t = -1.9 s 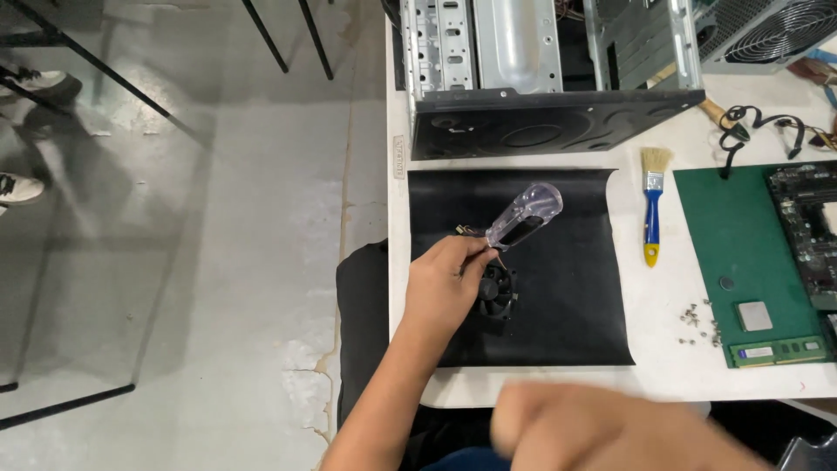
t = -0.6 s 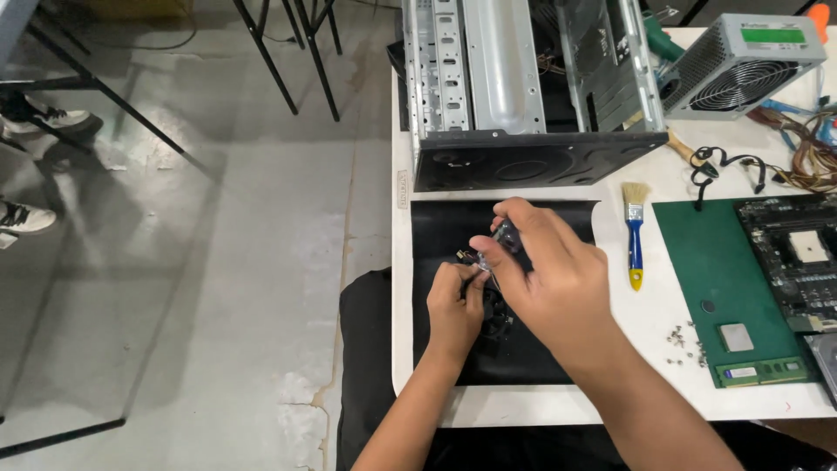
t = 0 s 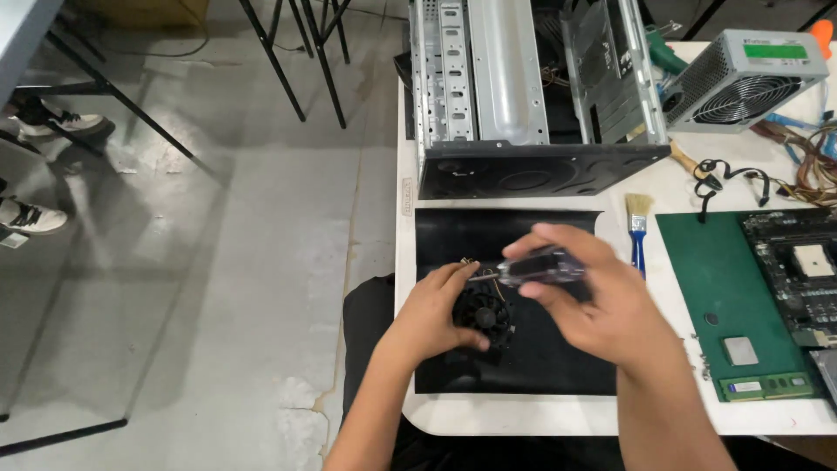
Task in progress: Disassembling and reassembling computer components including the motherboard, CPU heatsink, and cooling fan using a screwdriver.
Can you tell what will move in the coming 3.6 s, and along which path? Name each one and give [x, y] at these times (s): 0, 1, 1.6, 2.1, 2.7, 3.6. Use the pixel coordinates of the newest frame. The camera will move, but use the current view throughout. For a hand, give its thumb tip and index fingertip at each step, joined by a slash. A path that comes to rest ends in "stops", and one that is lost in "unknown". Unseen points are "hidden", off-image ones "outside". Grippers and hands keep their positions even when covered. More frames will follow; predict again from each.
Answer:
clear-handled screwdriver: [521, 272] [530, 335] [509, 335] [509, 332] [508, 338] [511, 343]
black CPU cooling fan with heatsink: [483, 315] [483, 318] [480, 315] [480, 318] [486, 317] [490, 341]
left hand: [484, 348]/[480, 267] [457, 338]/[469, 310] [486, 353]/[492, 347] [491, 357]/[491, 347] [487, 357]/[492, 349] [492, 348]/[490, 348]
right hand: [530, 290]/[543, 225] [554, 363]/[572, 294] [522, 371]/[513, 301] [536, 359]/[516, 305] [559, 358]/[517, 341] [557, 347]/[517, 328]

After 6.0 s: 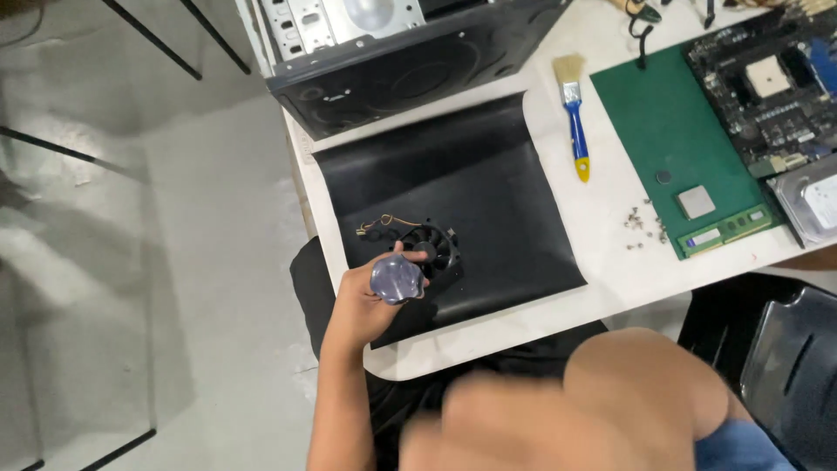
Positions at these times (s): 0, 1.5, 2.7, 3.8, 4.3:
clear-handled screwdriver: [396, 279] [405, 303] [594, 223] [593, 29] [581, 72]
black CPU cooling fan with heatsink: [428, 254] [419, 277] [440, 259] [434, 263] [432, 258]
left hand: [416, 286]/[422, 291] [431, 295]/[419, 293] [448, 304]/[441, 288] [447, 298]/[393, 250] [441, 291]/[395, 245]
right hand: [65, 287]/[66, 109] [404, 301]/[383, 279] [599, 181]/[583, 187] [582, 39]/[591, 8] [574, 50]/[578, 20]

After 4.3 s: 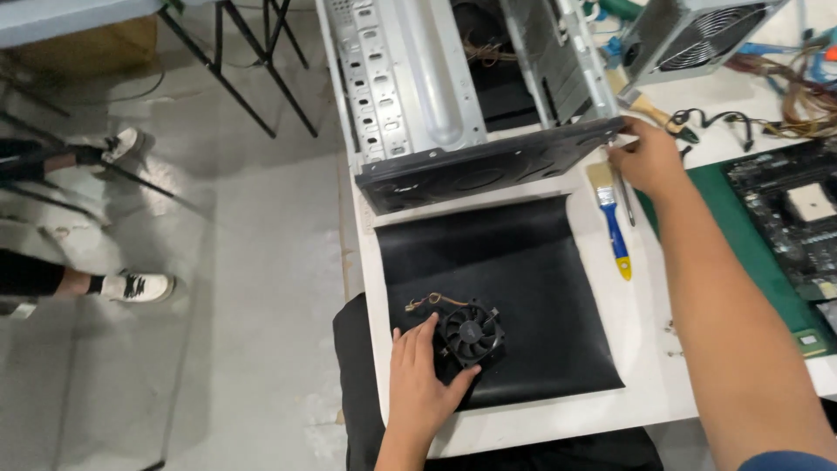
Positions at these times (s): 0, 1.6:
black CPU cooling fan with heatsink: [469, 334] [414, 257]
left hand: [476, 367]/[436, 318] [412, 296]/[404, 242]
right hand: [612, 151]/[617, 126] [643, 328]/[654, 273]

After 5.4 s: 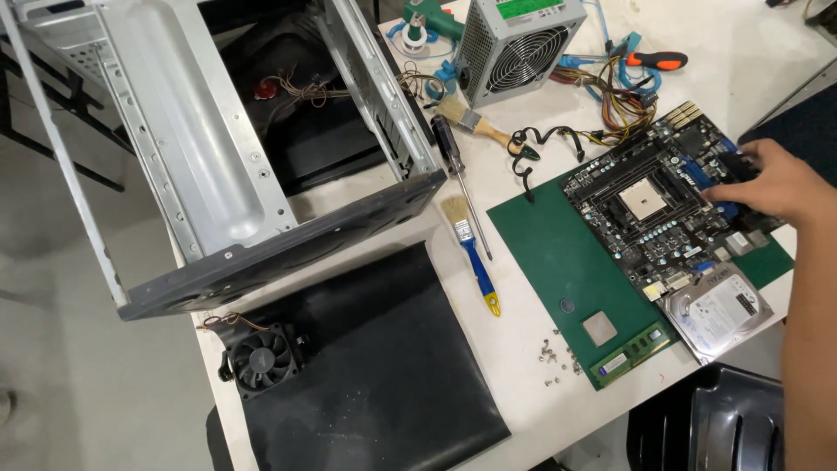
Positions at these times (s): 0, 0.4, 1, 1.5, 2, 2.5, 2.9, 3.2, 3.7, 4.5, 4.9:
black CPU cooling fan with heatsink: [263, 360] [263, 360] [263, 360] [263, 360] [263, 360] [253, 369] outside outside outside [248, 392] [405, 325]
black motherboard: [664, 205] [683, 188] [600, 311] [391, 420] [401, 390] [416, 375] [428, 364] [425, 370] [366, 387] [365, 399] [359, 402]
right hand: [701, 191]/[749, 146] [729, 188]/[792, 120] [636, 320]/[652, 269] [441, 389]/[494, 330] [433, 386]/[481, 330] [475, 354]/[478, 331] [493, 345]/[497, 316] [491, 356]/[495, 328] [424, 372]/[429, 339] [411, 404]/[435, 355] [484, 388]/[485, 355]

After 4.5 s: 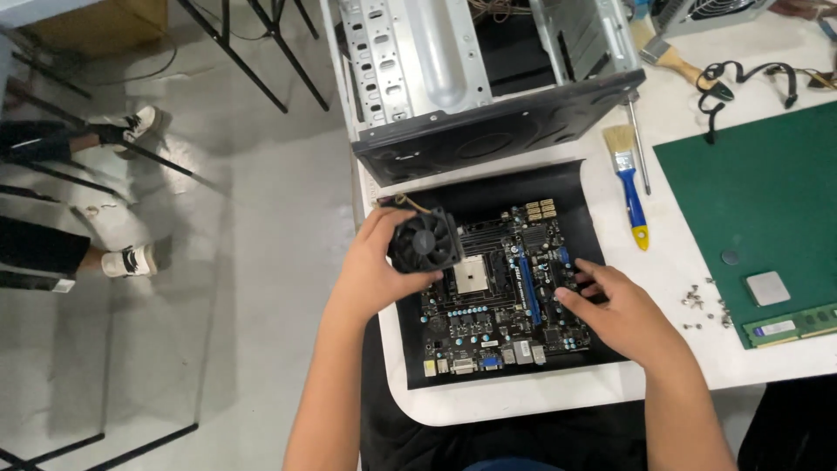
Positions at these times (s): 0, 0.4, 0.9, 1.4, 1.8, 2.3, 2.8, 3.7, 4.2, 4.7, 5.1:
black CPU cooling fan with heatsink: [424, 242] [566, 220] [766, 197] [749, 202] [749, 202] [749, 202] [749, 202] [749, 202] [749, 202] hidden hidden
square silver CPU chip: [768, 288] [768, 288] [768, 288] [765, 289] [660, 265] [489, 302] [454, 312] [457, 270] [547, 272] [459, 272] [453, 272]
left hand: [437, 278]/[414, 214] [564, 260]/[560, 190] [757, 230]/[748, 169] [761, 197]/[716, 142] [550, 264]/[542, 234] [498, 323]/[491, 280] [443, 335]/[455, 258] [445, 328]/[399, 227] [323, 324]/[329, 329] [375, 301]/[378, 319] [387, 303]/[388, 321]
right hand: [556, 291]/[579, 264] [632, 296]/[634, 274] [801, 345]/[812, 326] [742, 294]/[780, 267] [669, 282]/[678, 242] [503, 288]/[487, 259] [478, 340]/[452, 287] [465, 295]/[455, 249] [552, 292]/[551, 256] [468, 281]/[462, 264] [462, 282]/[458, 267]

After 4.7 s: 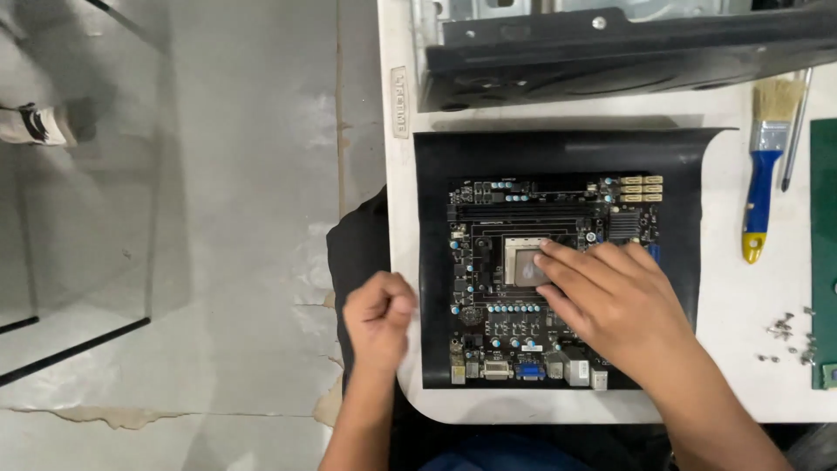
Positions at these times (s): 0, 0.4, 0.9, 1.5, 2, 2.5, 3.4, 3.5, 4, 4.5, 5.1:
left hand: [410, 299]/[405, 312] [427, 303]/[419, 318] [426, 306]/[418, 320] [425, 304]/[418, 318] [423, 304]/[416, 320] [420, 303]/[416, 320] [420, 303]/[416, 321] [419, 303]/[415, 322] [478, 305]/[462, 301] [540, 284]/[530, 263] [558, 295]/[560, 255]
right hand: [542, 285]/[539, 262] [531, 283]/[530, 261] [535, 287]/[529, 264] [532, 290]/[526, 264] [529, 289]/[525, 267] [526, 290]/[525, 263] [525, 292]/[525, 269] [527, 291]/[524, 271] [564, 305]/[558, 249] [601, 336]/[615, 308] [637, 344]/[644, 330]

